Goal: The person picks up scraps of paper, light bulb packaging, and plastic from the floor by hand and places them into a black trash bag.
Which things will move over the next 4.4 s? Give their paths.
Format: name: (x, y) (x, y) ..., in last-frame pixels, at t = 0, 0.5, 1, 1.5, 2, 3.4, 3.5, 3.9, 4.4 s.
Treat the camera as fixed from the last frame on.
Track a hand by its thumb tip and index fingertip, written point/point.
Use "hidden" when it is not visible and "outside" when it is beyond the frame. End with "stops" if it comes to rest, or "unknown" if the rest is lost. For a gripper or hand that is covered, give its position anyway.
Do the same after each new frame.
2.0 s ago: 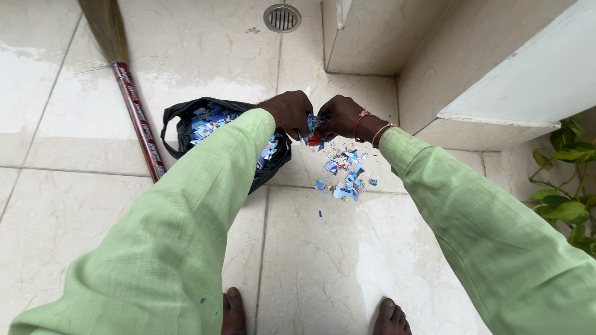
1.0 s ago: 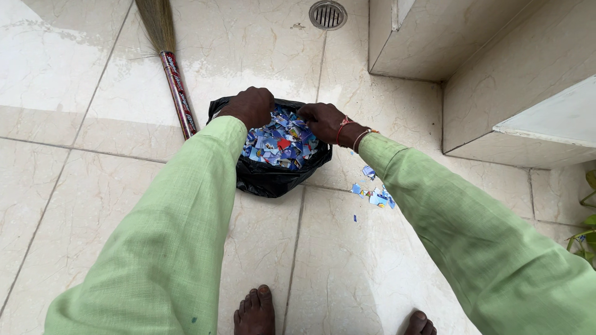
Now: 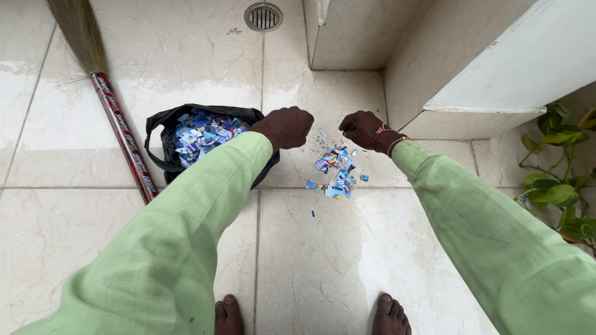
bunch of blue paper scraps: (336, 172) (336, 172) (352, 180) (361, 178) (360, 170) (344, 165) (341, 165) (345, 165) (346, 161)
left hand: (300, 136)/(299, 135) (320, 151)/(321, 141) (340, 169)/(342, 162) (346, 226)/(341, 218) (334, 171)/(336, 171) (322, 169)/(321, 154) (327, 171)/(326, 156) (333, 181)/(330, 151) (345, 167)/(340, 155)
right hand: (345, 134)/(343, 130) (367, 151)/(358, 139) (364, 163)/(354, 154) (383, 215)/(372, 209) (362, 222)/(349, 215) (365, 174)/(363, 160) (353, 171)/(352, 159) (346, 183)/(349, 148) (345, 167)/(348, 159)

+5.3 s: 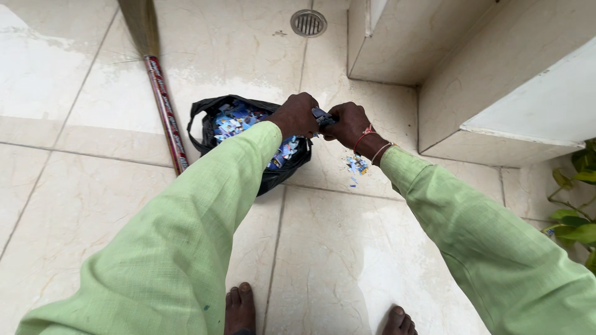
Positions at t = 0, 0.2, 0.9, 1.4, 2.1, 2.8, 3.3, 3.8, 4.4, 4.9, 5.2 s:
bunch of blue paper scraps: (322, 118) (283, 107) hidden hidden hidden hidden hidden hidden hidden hidden hidden
small clump of paper bits and debris: (357, 165) (357, 165) (357, 165) (357, 165) (374, 178) (381, 186) (376, 185) (375, 188) (380, 184) (377, 180) (385, 165)
left hand: (315, 131)/(314, 121) (275, 121)/(277, 111) (266, 105)/(264, 106) (339, 142)/(332, 138) (356, 161)/(356, 160) (354, 158)/(357, 154) (358, 176)/(359, 164) (366, 199)/(366, 174) (372, 185)/(371, 184) (373, 181)/(371, 181) (381, 164)/(377, 166)
right hand: (321, 130)/(325, 126) (288, 120)/(291, 113) (309, 117)/(304, 113) (389, 146)/(386, 142) (399, 184)/(393, 174) (388, 175)/(382, 169) (396, 176)/(390, 170) (384, 198)/(384, 175) (380, 188)/(379, 187) (382, 182)/(381, 181) (386, 167)/(385, 165)

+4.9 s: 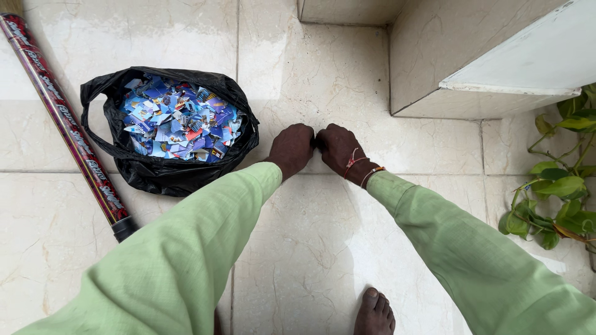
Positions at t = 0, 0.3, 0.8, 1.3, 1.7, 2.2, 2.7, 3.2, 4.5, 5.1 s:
small clump of paper bits and debris: (316, 142) (322, 125) (262, 106) hidden hidden hidden hidden hidden hidden hidden
pinch of tiny paper bits: hidden (317, 151) (317, 151) (317, 151) (323, 139) (328, 136) (325, 142) (326, 142) (117, 106) hidden
left hand: (311, 143)/(309, 143) (316, 124)/(313, 126) (252, 106)/(249, 106) (224, 91)/(228, 91) (291, 112)/(287, 109) (299, 118)/(294, 115) (299, 119)/(292, 115) (297, 119)/(291, 114) (143, 74)/(137, 61) (115, 64)/(108, 53)
right hand: (321, 144)/(320, 143) (323, 128)/(323, 125) (263, 111)/(262, 108) (269, 105)/(267, 99) (328, 138)/(326, 133) (330, 141)/(329, 138) (340, 149)/(326, 143) (340, 151)/(329, 145) (188, 100)/(187, 93) (220, 92)/(220, 86)

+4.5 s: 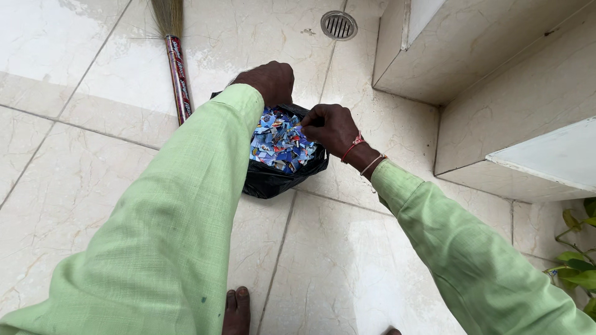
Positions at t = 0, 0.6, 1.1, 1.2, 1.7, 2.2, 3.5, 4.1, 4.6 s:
black plastic trash bag: (277, 149) (277, 149) (269, 134) (270, 135) (277, 133) (365, 152) (483, 101) (484, 178) (568, 239)
left hand: (284, 105)/(280, 95) (257, 92)/(253, 84) (228, 109)/(219, 106) (235, 112)/(228, 115) (247, 100)/(243, 108) (402, 60)/(392, 70) outside/(499, 15) (571, 71)/(504, 92) outside/(580, 114)
right hand: (305, 130)/(305, 125) (321, 130)/(320, 125) (317, 139)/(324, 137) (316, 137)/(319, 137) (325, 105)/(325, 112) (406, 85)/(402, 97) (521, 10)/(501, 22) (505, 99)/(489, 112) (574, 98)/(556, 117)

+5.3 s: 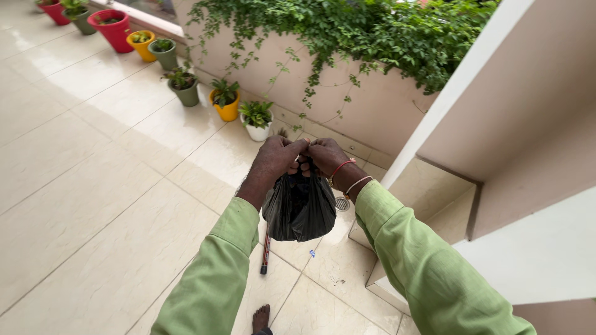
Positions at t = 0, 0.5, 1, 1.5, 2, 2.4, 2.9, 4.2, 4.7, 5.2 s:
black plastic trash bag: (299, 205) (277, 237) (269, 241) (222, 244) (185, 258) (182, 247) (162, 229) (97, 184) (85, 124) (73, 104)
left hand: (306, 140)/(296, 153) (271, 168)/(265, 180) (239, 183)/(235, 196) (178, 185)/(180, 199) (107, 210)/(117, 230) (116, 186)/(124, 203) (109, 162)/(122, 182) (26, 118)/(47, 140) (22, 64)/(44, 84) (11, 53)/(30, 75)
right hand: (303, 147)/(301, 155) (285, 172)/(285, 178) (262, 171)/(265, 178) (214, 170)/(217, 177) (159, 176)/(163, 185) (152, 170)/(160, 179) (137, 159)/(150, 165) (76, 123)/(88, 128) (67, 75)/(77, 83) (59, 71)/(67, 75)

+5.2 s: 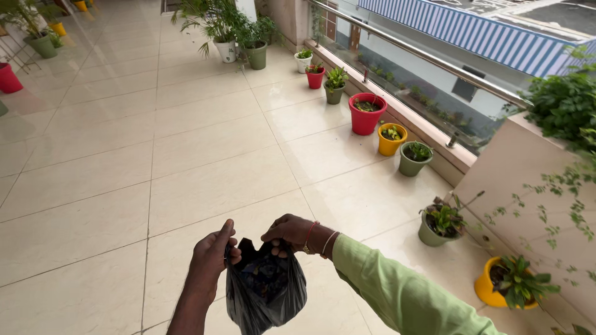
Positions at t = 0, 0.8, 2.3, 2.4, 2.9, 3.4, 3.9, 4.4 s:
black plastic trash bag: (265, 288) outside (193, 287) (199, 276) (198, 233) (190, 219) (204, 199) (199, 183)
left hand: (231, 220)/(237, 235) (207, 314)/(221, 317) (156, 214)/(173, 223) (162, 207)/(179, 218) (167, 179)/(180, 194) (158, 171)/(169, 184) (189, 142)/(198, 157) (189, 126)/(198, 141)
right hand: (264, 232)/(269, 237) (257, 289)/(262, 289) (205, 214)/(203, 215) (210, 207)/(208, 210) (207, 182)/(206, 186) (194, 174)/(192, 177) (201, 151)/(202, 156) (193, 143)/(194, 147)

